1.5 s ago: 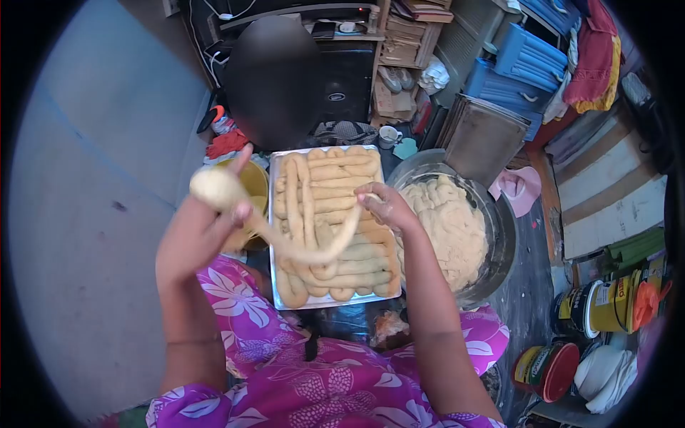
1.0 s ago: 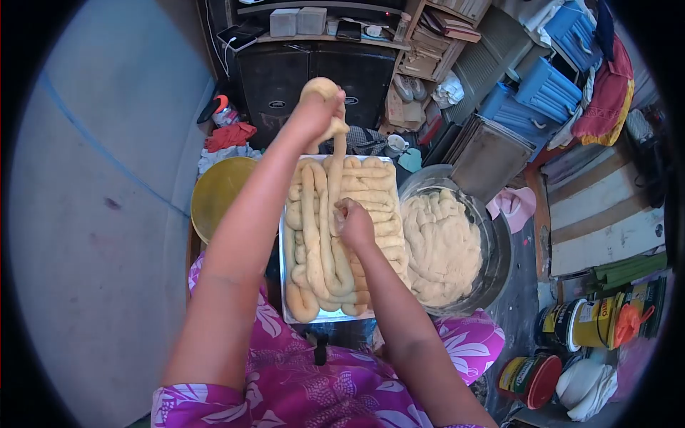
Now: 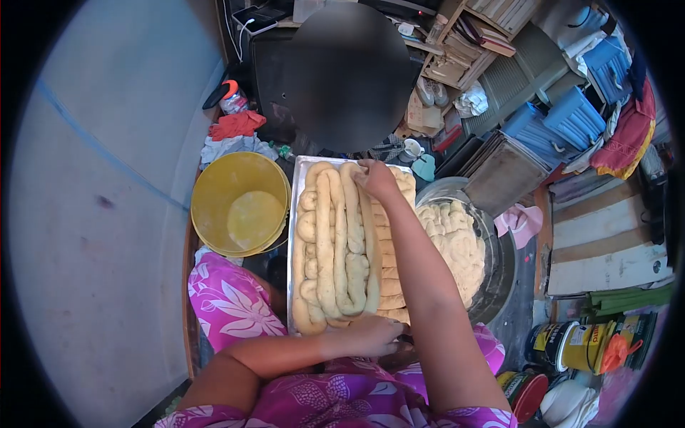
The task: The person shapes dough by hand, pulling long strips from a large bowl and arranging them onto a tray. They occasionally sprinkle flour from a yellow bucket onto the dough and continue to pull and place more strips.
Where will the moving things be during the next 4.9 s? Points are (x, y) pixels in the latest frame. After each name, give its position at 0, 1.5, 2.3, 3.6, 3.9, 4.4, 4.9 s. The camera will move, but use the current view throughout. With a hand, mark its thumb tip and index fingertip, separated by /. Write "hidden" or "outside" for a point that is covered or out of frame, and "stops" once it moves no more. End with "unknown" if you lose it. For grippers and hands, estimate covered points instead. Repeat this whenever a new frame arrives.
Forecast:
long dough strip: (371, 241) (377, 276) (377, 253) (417, 242) stops
long dough strip: hidden hidden hidden (402, 243) (460, 267) (509, 260) (494, 253)
left hand: (406, 349)/(405, 337) (383, 283)/(390, 271) (380, 296)/(383, 280) (428, 285)/(424, 266) (443, 283)/(444, 264) (525, 269)/(519, 268) (510, 218)/(505, 217)
right hand: (352, 177)/(362, 162) (389, 295)/(410, 274) (379, 305)/(382, 288) (403, 247)/(402, 244) (471, 260)/(470, 253) (498, 274)/(498, 252) (510, 275)/(509, 270)

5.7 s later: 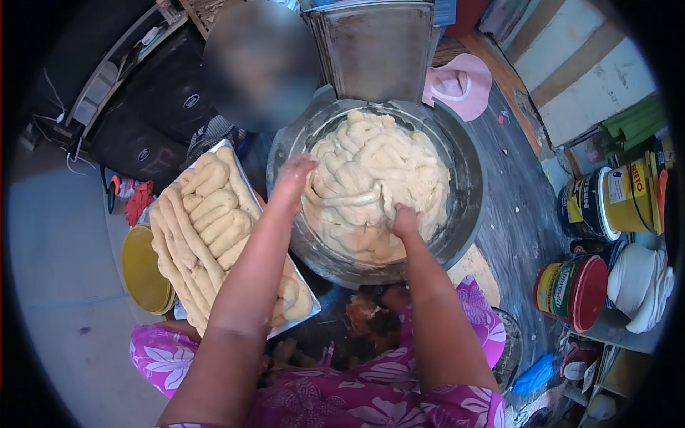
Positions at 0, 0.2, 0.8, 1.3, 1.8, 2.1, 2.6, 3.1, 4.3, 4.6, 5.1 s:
long dough strip: (348, 199) (366, 187) (343, 56) (357, 87) (299, 240) (193, 116) (178, 183) (209, 182) (226, 248) (237, 244) (238, 246)
left hand: (317, 162)/(310, 155) (355, 201)/(350, 166) unknown
right hand: (392, 219)/(396, 202) (384, 198)/(383, 189) (321, 190)/(337, 179) (303, 181)/(332, 162) (225, 263)/(224, 239) (237, 255)/(243, 225) (214, 268)/(205, 242) (228, 192)/(243, 189) (187, 223)/(189, 202) (238, 274)/(252, 245) (254, 302)/(258, 278)

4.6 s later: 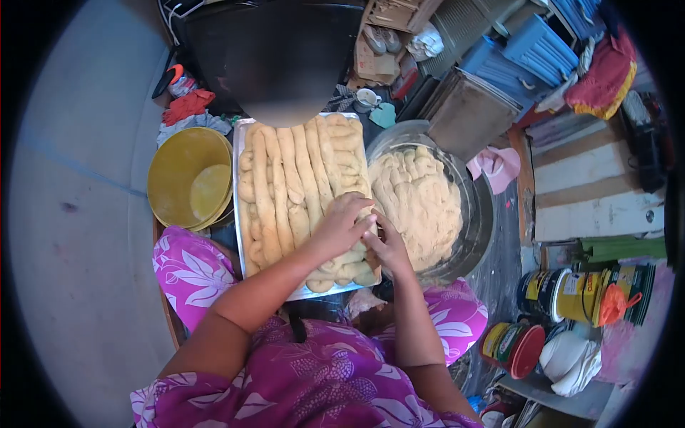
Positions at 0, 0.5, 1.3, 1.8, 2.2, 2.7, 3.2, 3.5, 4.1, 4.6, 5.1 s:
long dough strip: (345, 203) (337, 205) (326, 176) stops
long dough strip: hidden hidden hidden hidden hidden (458, 214) (424, 194) (420, 188) (460, 177) (446, 193) (436, 202)
left hand: (368, 217)/(368, 201) (353, 251)/(354, 231) (490, 252)/(483, 245) (391, 216)/(381, 205) (385, 216)/(377, 203) (425, 229)/(429, 207) (450, 179)/(446, 179) (445, 164)/(442, 165) (452, 145)/(449, 144) (454, 195)/(451, 188) (424, 180)/(421, 177)
right hand: (369, 228)/(371, 211) (353, 256)/(362, 238) (395, 242)/(393, 237) (387, 239)/(385, 232) (375, 240)/(372, 232) (489, 211)/(493, 208) (419, 209)/(421, 205) (408, 205)/(419, 207) (488, 180)/(479, 175) (454, 206)/(456, 185) (465, 204)/(461, 202)

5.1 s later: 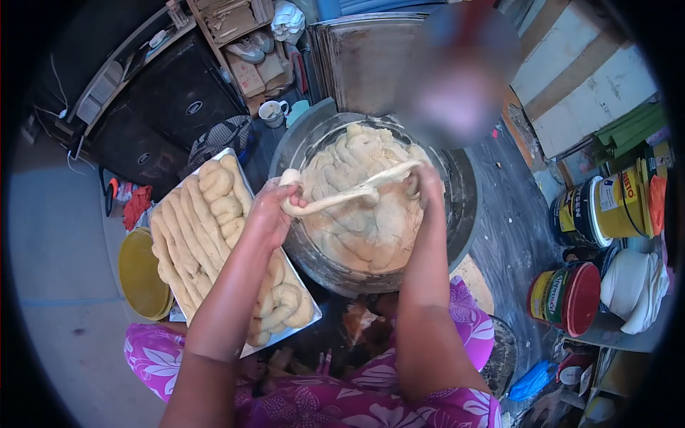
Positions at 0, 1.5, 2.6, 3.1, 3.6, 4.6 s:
long dough strip: (353, 194) (341, 224) (356, 194) (348, 202) (380, 217) (402, 223)
left hand: (297, 185)/(296, 182) (298, 188)/(302, 186) (335, 184)/(336, 183) (325, 191)/(326, 187) (368, 222)/(368, 165) (390, 248)/(392, 224)
right hand: (411, 168)/(407, 169) (372, 213)/(386, 200) (389, 186)/(397, 184) (365, 223)/(385, 216) (356, 177)/(357, 178) (411, 245)/(399, 202)

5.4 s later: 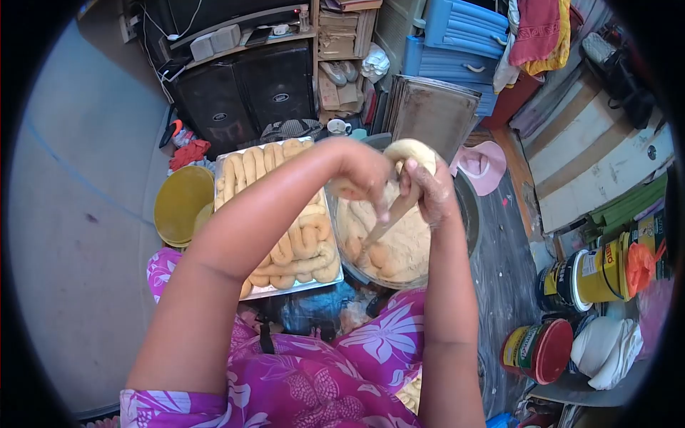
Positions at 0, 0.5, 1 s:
long dough strip: (407, 155) (341, 114) (276, 93)
left hand: (387, 215)/(394, 192) outside outside
right hand: (410, 160)/(404, 153) (365, 258)/(371, 256) (327, 210)/(326, 205)

